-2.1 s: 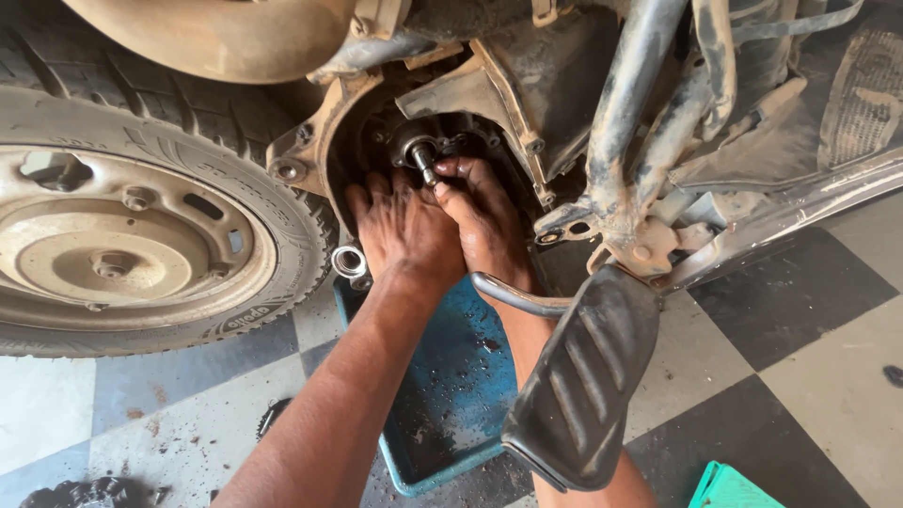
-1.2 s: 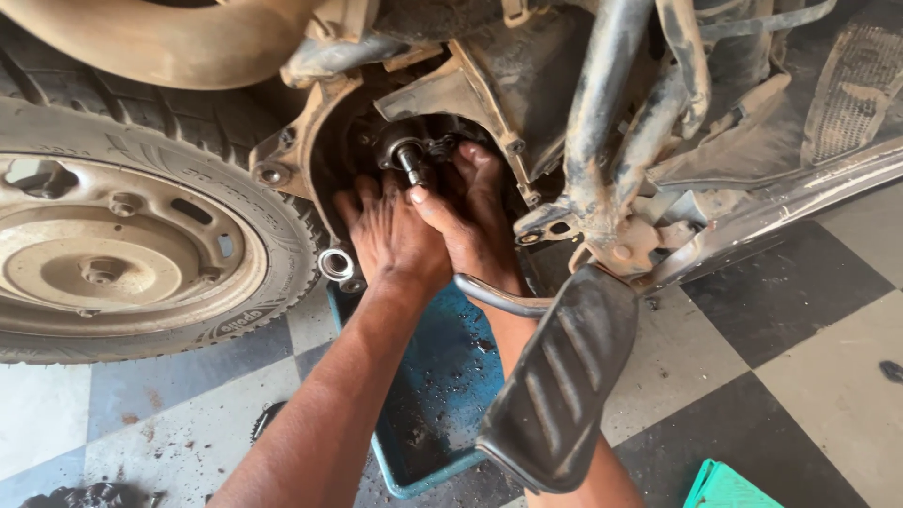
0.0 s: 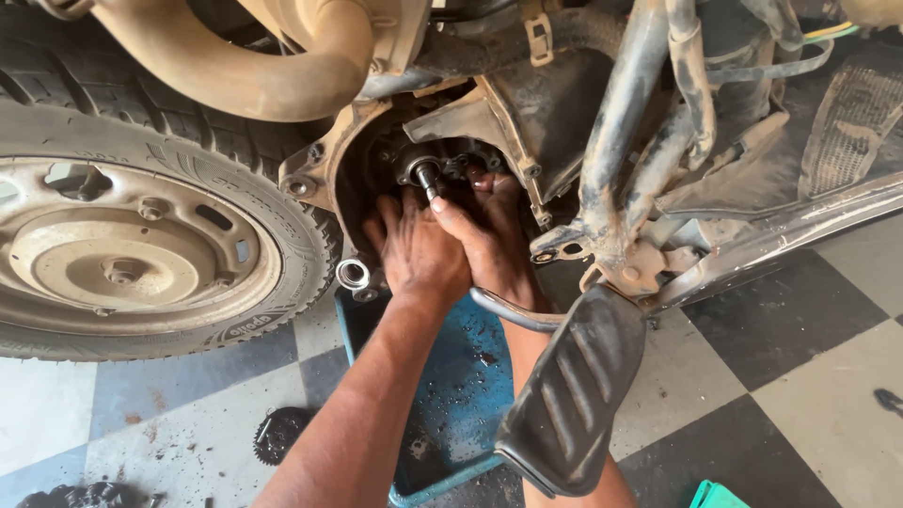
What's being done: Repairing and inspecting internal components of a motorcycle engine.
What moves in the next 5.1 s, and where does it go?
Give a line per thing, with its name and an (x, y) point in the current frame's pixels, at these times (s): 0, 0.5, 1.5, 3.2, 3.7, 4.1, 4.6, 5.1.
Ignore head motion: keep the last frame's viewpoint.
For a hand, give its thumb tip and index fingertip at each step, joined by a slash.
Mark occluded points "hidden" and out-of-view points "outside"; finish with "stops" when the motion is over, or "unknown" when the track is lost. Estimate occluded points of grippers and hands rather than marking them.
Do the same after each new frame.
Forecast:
T-handle socket wrench: hidden hidden hidden outside outside (550, 444) (501, 364) (503, 361)
left hand: (456, 225)/(434, 202) (459, 225)/(437, 205) (462, 230)/(438, 180) (482, 238)/(430, 196) (464, 249)/(421, 224) (466, 291)/(415, 243) (468, 296)/(417, 260) (474, 297)/(419, 240)
right hand: (443, 207)/(462, 182) (436, 211)/(440, 197) (441, 228)/(458, 190) outside unknown

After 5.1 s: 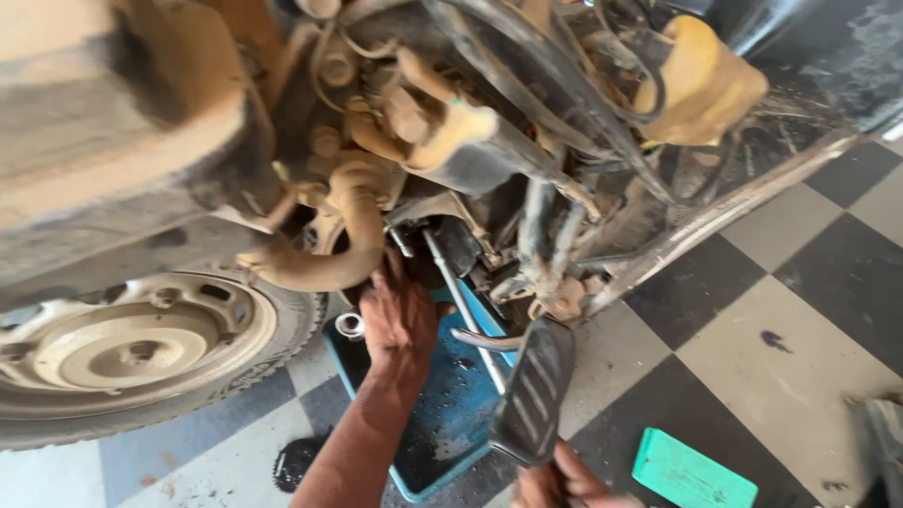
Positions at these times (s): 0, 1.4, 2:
left hand: (454, 311)/(402, 272) (452, 307)/(410, 284) (415, 306)/(407, 294)

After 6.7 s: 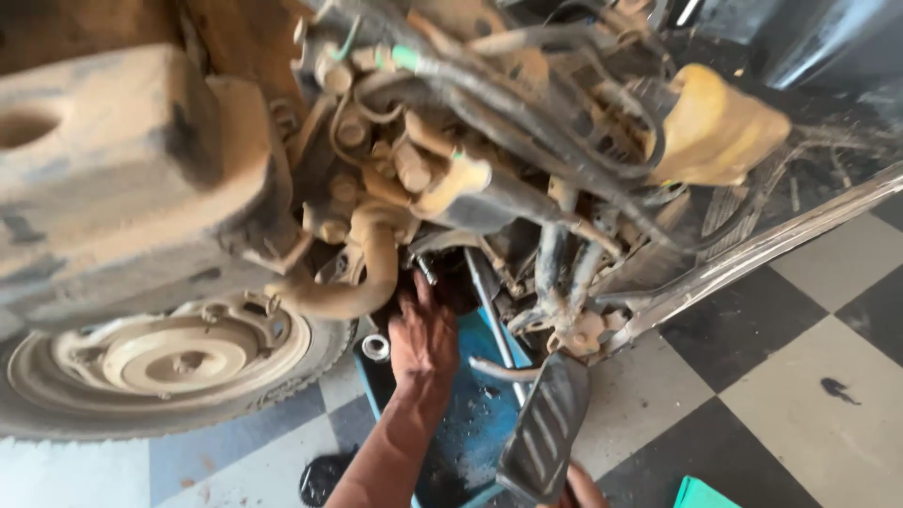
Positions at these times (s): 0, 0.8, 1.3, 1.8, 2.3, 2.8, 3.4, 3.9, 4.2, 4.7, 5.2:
left hand: (441, 321)/(437, 296) (439, 320)/(435, 300) (458, 315)/(451, 310) (482, 319)/(472, 288) (463, 306)/(454, 304) (448, 308)/(450, 292) (451, 316)/(444, 288) (437, 313)/(438, 286) (441, 318)/(439, 290) (448, 321)/(444, 294) (447, 314)/(434, 288)

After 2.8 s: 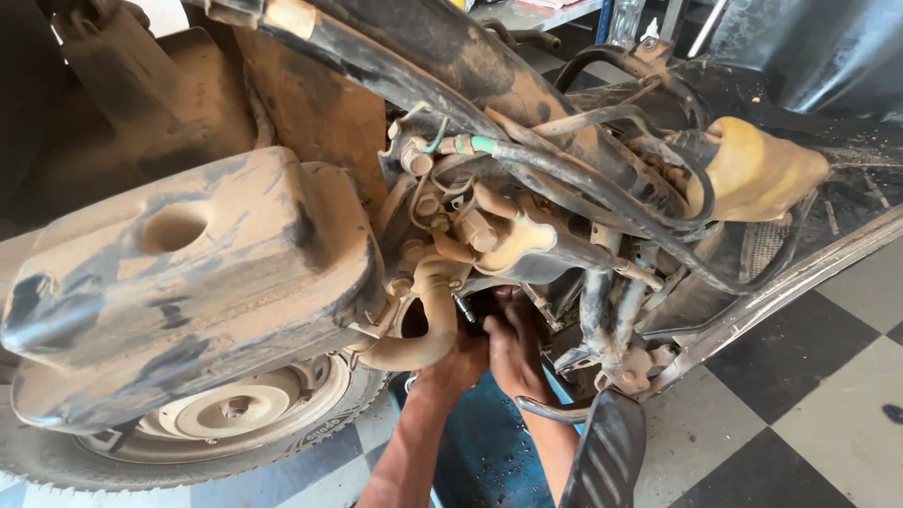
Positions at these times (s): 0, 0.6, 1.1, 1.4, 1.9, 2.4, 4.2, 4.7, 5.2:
left hand: (481, 335)/(482, 319) (482, 343)/(474, 316) (468, 341)/(467, 314) (472, 346)/(469, 318) (478, 349)/(472, 322) (476, 342)/(462, 316) (501, 445)/(482, 451) (492, 444)/(474, 462) (549, 477)/(550, 480)
right hand: (489, 317)/(493, 289) (468, 326)/(479, 276) (476, 326)/(494, 281) (476, 324)/(487, 278) (475, 323)/(489, 291) (476, 322)/(492, 292) unknown

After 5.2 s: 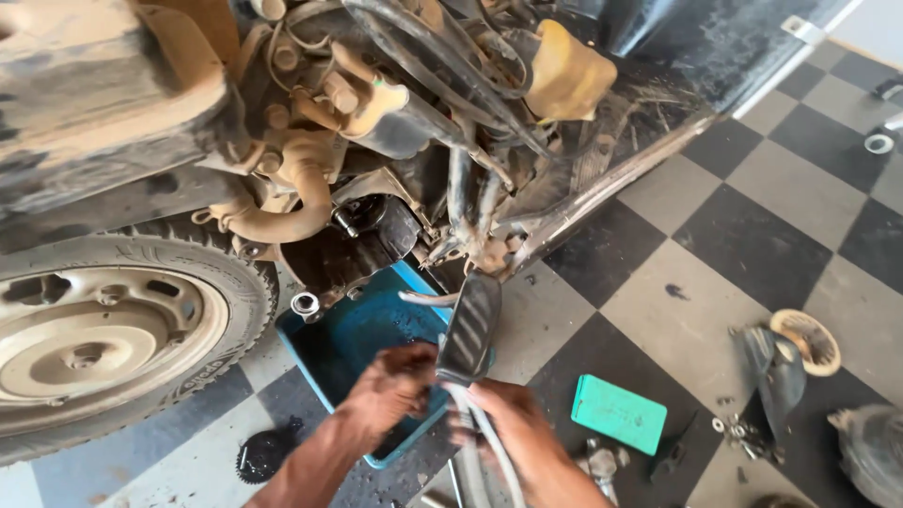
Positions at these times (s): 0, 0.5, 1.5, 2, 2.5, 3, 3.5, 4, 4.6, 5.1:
steel pliers: (470, 421) (409, 306) (395, 270) (393, 260) (449, 399) outside outside outside hidden hidden
small metal retainer plate: hidden hidden hidden hidden hidden hidden (416, 467) (411, 444) (426, 427) (417, 432)
small bolt: hidden hidden hidden hidden hidden hidden (429, 455) (463, 433) hidden hidden
left hand: (446, 367)/(449, 372) (382, 261)/(375, 277) (377, 250)/(367, 245) (375, 259)/(368, 250) (400, 330)/(401, 338) (430, 415)/(433, 421) (406, 429)/(427, 449) (412, 456)/(417, 420) (430, 458)/(397, 405) (414, 455)/(393, 414)
right hand: (472, 397)/(455, 391) (429, 328)/(398, 341) (409, 268)/(378, 297) (415, 285)/(391, 322) (491, 439)/(467, 453) (540, 477)/(528, 448) (433, 450)/(432, 428) (470, 441)/(463, 421) (460, 458)/(452, 440) (445, 468)/(441, 456)

